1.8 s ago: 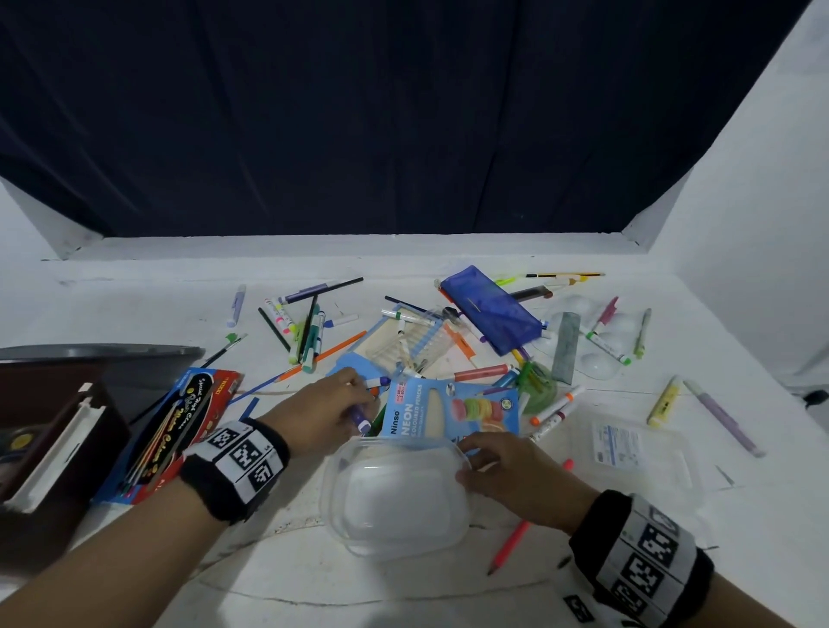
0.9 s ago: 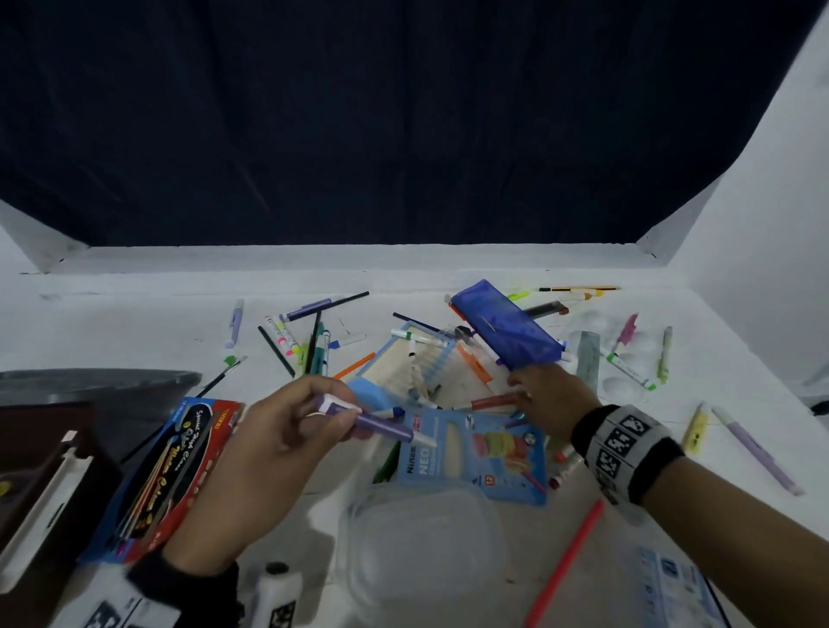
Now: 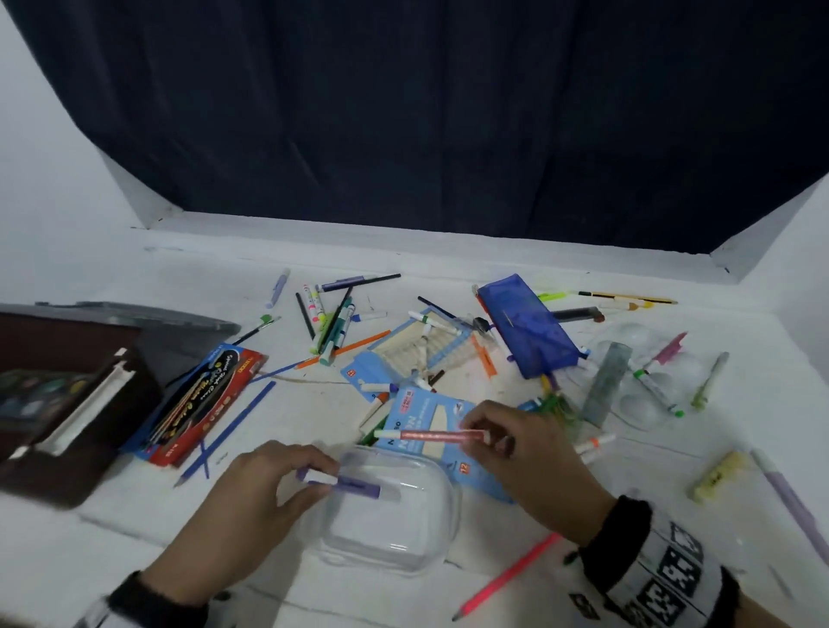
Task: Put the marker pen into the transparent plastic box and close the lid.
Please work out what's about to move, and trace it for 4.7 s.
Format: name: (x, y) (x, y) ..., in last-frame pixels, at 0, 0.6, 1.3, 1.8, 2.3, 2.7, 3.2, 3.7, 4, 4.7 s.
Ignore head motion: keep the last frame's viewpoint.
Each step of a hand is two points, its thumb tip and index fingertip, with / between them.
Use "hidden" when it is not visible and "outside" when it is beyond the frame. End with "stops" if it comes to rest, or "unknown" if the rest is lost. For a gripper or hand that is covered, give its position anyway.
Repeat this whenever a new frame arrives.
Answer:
purple highlighter: (350, 486) (379, 497) stops
dark red highlighter: (434, 436) (402, 476) (375, 483) (380, 485) stops
teal highlighter: (335, 333) (335, 333) (335, 333) (335, 333) (335, 333) (335, 333) (335, 333) (334, 323) (321, 314) (335, 528)
orange highlighter: (484, 359) (484, 359) (484, 359) (484, 359) (484, 359) (484, 359) (484, 359) (480, 348) (477, 356) (393, 473)
left hand: (327, 499)/(339, 482) (360, 497)/(367, 486) (343, 516)/(349, 476) (350, 502)/(367, 467) (353, 509)/(364, 472) (349, 488)/(354, 456) (333, 353)/(331, 347) (331, 346)/(331, 341) (301, 330)/(315, 321) (313, 534)/(336, 516)
right hand: (466, 444)/(469, 443) (428, 478)/(416, 473) (405, 480)/(391, 470) (411, 478)/(389, 470) (409, 481)/(388, 473) (409, 456)/(404, 446) (489, 368)/(482, 368) (481, 368)/(487, 362) (473, 363)/(470, 358) (431, 469)/(391, 438)

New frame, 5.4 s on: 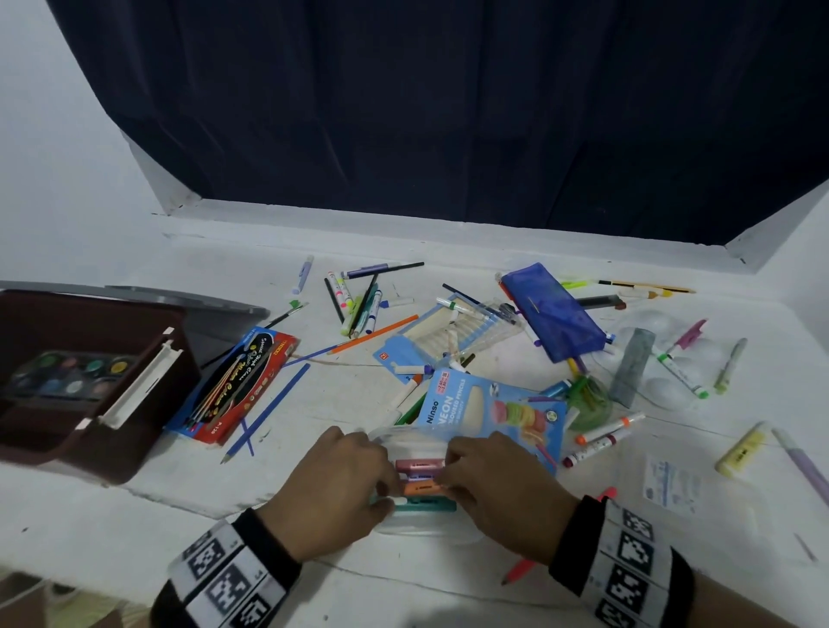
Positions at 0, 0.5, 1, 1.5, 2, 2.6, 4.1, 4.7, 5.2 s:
lime green highlighter: (351, 316) (351, 316) (351, 316) (351, 316) (352, 306) (285, 307) (286, 298) (372, 410) (296, 444)
pale lavender-blue highlighter: (303, 274) (303, 274) (303, 274) (303, 274) (303, 274) (303, 274) (359, 268) (477, 374) (405, 457)
left hand: (390, 515)/(393, 502) (392, 496)/(403, 483) (407, 484)/(404, 465) (351, 332)/(348, 333) (356, 330)/(350, 310) (275, 329)/(286, 317) (265, 326)/(276, 307) (332, 413)/(346, 399) (257, 392)/(286, 391)
right hand: (437, 482)/(428, 479) (438, 489)/(425, 477) (431, 470)/(421, 463) (438, 426)/(432, 412) (445, 417)/(446, 414) (394, 301)/(394, 308) (390, 286)/(360, 265) (478, 381)/(471, 375) (434, 456)/(414, 447)

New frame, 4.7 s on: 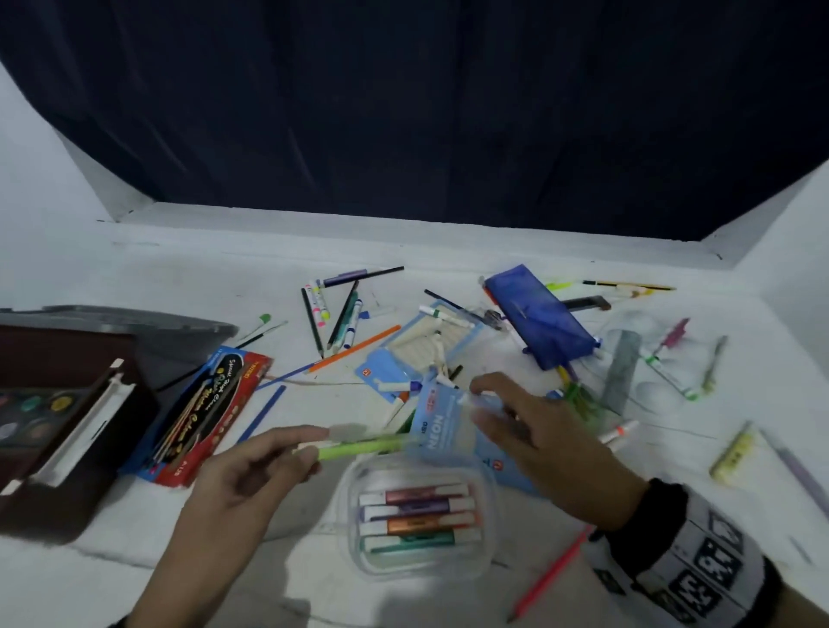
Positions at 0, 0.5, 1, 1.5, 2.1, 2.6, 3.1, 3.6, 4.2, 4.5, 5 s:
lime green highlighter: (359, 448) (270, 505) (307, 483) (459, 510) (469, 508) (467, 522) (434, 529) stops
pale lavender-blue highlighter: (474, 401) (396, 499) (392, 503) hidden hidden hidden (428, 521) stops
blue neon colored pencil pack: (466, 434) (466, 434) (466, 434) (466, 434) (466, 434) (466, 434) (487, 436) (492, 393) (305, 382) (362, 464) (362, 464)
blue highlighter: (546, 401) (546, 401) (546, 401) (546, 401) (546, 401) (546, 401) hidden hidden hidden hidden (518, 420)
left hand: (314, 455)/(329, 439) (224, 440)/(259, 434) (311, 446)/(341, 416) (455, 513)/(449, 498) (456, 517)/(454, 501) (459, 507)/(458, 491) (378, 497)/(387, 463) (365, 485)/(391, 458) (362, 499)/(377, 469) (369, 497)/(383, 463) (364, 491)/(389, 460)
right hand: (476, 410)/(466, 401) (428, 488)/(406, 477) (420, 502)/(404, 477) (488, 476)/(474, 460) (480, 479)/(462, 469) (475, 484)/(456, 461) (531, 436)/(534, 402) (536, 400)/(534, 387) (380, 353)/(366, 333) (434, 385)/(421, 365) (535, 421)/(519, 403)

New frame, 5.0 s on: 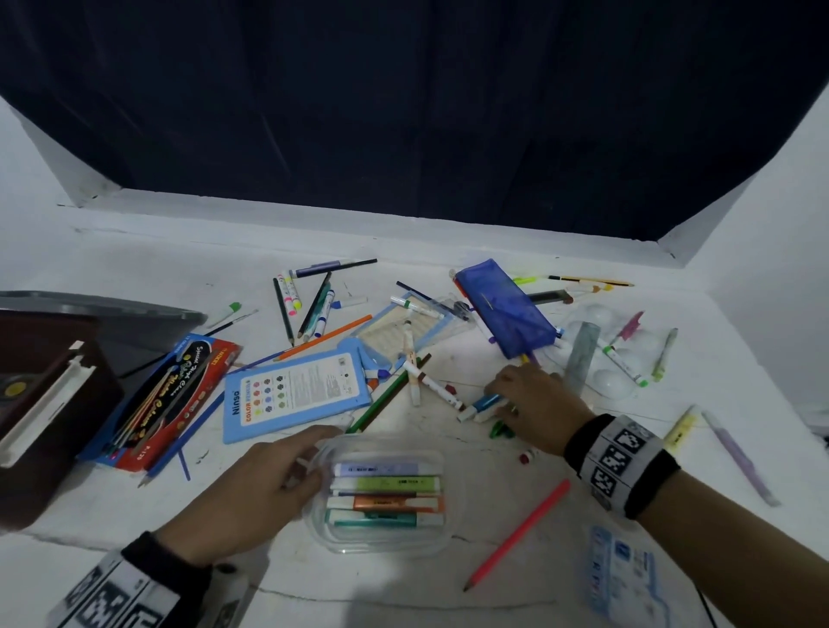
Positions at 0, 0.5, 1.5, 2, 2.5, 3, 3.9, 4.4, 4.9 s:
blue highlighter: (482, 405) (481, 399) (514, 428) (481, 452) (475, 443) (442, 436) (369, 499) (406, 503) (406, 503)
pale peach highlighter: (414, 385) (414, 385) (414, 385) (420, 376) (428, 292) (295, 370) (278, 458) (417, 532) (432, 525)
transparent plastic box: (381, 496) (388, 499) (399, 505) (399, 505) (399, 505) (399, 505) (399, 505) (399, 505) (420, 508)
left hand: (329, 470)/(354, 440) (339, 471)/(356, 441) (403, 365)/(426, 363) (405, 367)/(418, 360) (421, 311)/(422, 307) (278, 386)/(303, 383) (302, 449)/(312, 461) (402, 533)/(415, 521) (430, 526)/(435, 506)
right hand: (497, 405)/(482, 389) (500, 393)/(479, 390) (515, 426)/(500, 417) (489, 460)/(473, 444) (476, 451)/(480, 424) (444, 424)/(419, 407) (377, 503)/(374, 487) (456, 497)/(440, 470) (456, 497)/(438, 472)

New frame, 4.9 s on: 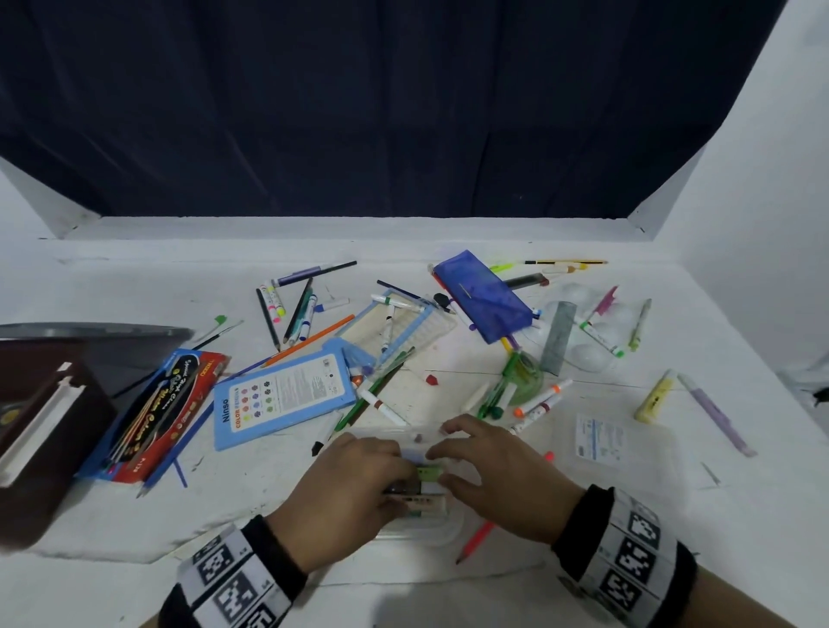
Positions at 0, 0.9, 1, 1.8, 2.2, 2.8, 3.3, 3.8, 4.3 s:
pale peach highlighter: (417, 502) (385, 499) stops
pastel yellow highlighter: (655, 396) (655, 396) (655, 396) (630, 310) (477, 321) (362, 440) (361, 478) (367, 462) (383, 470)
lilac highlighter: (716, 414) (716, 414) (716, 414) (687, 337) (557, 345) (432, 422) (410, 436) (405, 444) (391, 451)
left hand: (417, 505)/(421, 486) (668, 376)/(649, 373) (674, 386)/(652, 377) (628, 327)/(607, 334) (446, 330)/(470, 324) (330, 443)/(343, 431) (347, 455)/(341, 460) (341, 447)/(354, 442) (358, 474)/(362, 460)
right hand: (440, 475)/(422, 454) (723, 404)/(731, 412) (732, 411)/(744, 416) (689, 354)/(701, 354) (580, 346)/(571, 347) (454, 425)/(444, 422) (427, 439)/(419, 433) (425, 457)/(416, 448) (418, 455)/(400, 452)

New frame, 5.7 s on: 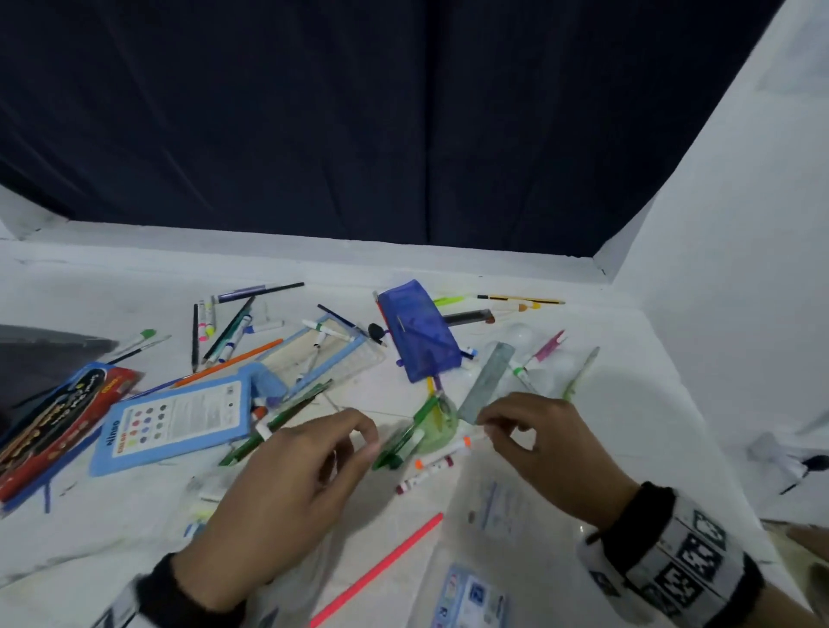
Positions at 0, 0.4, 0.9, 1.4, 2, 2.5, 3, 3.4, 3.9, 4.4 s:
magenta highlighter: (545, 350) (541, 358) (531, 356) (544, 292) (523, 326) (395, 395) (313, 493) (293, 513) (277, 526) (285, 528)
neon yellow highlighter: (449, 300) (449, 300) (449, 300) (455, 300) (441, 220) (223, 385) (65, 489) (169, 504) (213, 546) (244, 547)
left hand: (383, 451)/(379, 455) (466, 372)/(463, 360) (462, 303)/(457, 295) (445, 294)/(444, 292) (444, 212)/(444, 209) (217, 361)/(236, 382) (22, 477)/(97, 445) (132, 501)/(146, 484) (184, 553)/(207, 527) (226, 540)/(243, 516)
right hand: (492, 430)/(481, 430) (560, 358)/(545, 358) (558, 333)/(543, 340) (563, 285)/(560, 282) (536, 315)/(536, 312) (416, 394)/(394, 387) (300, 495)/(288, 489) (264, 529)/(244, 521) (253, 544)/(251, 533) (268, 534)/(254, 529)

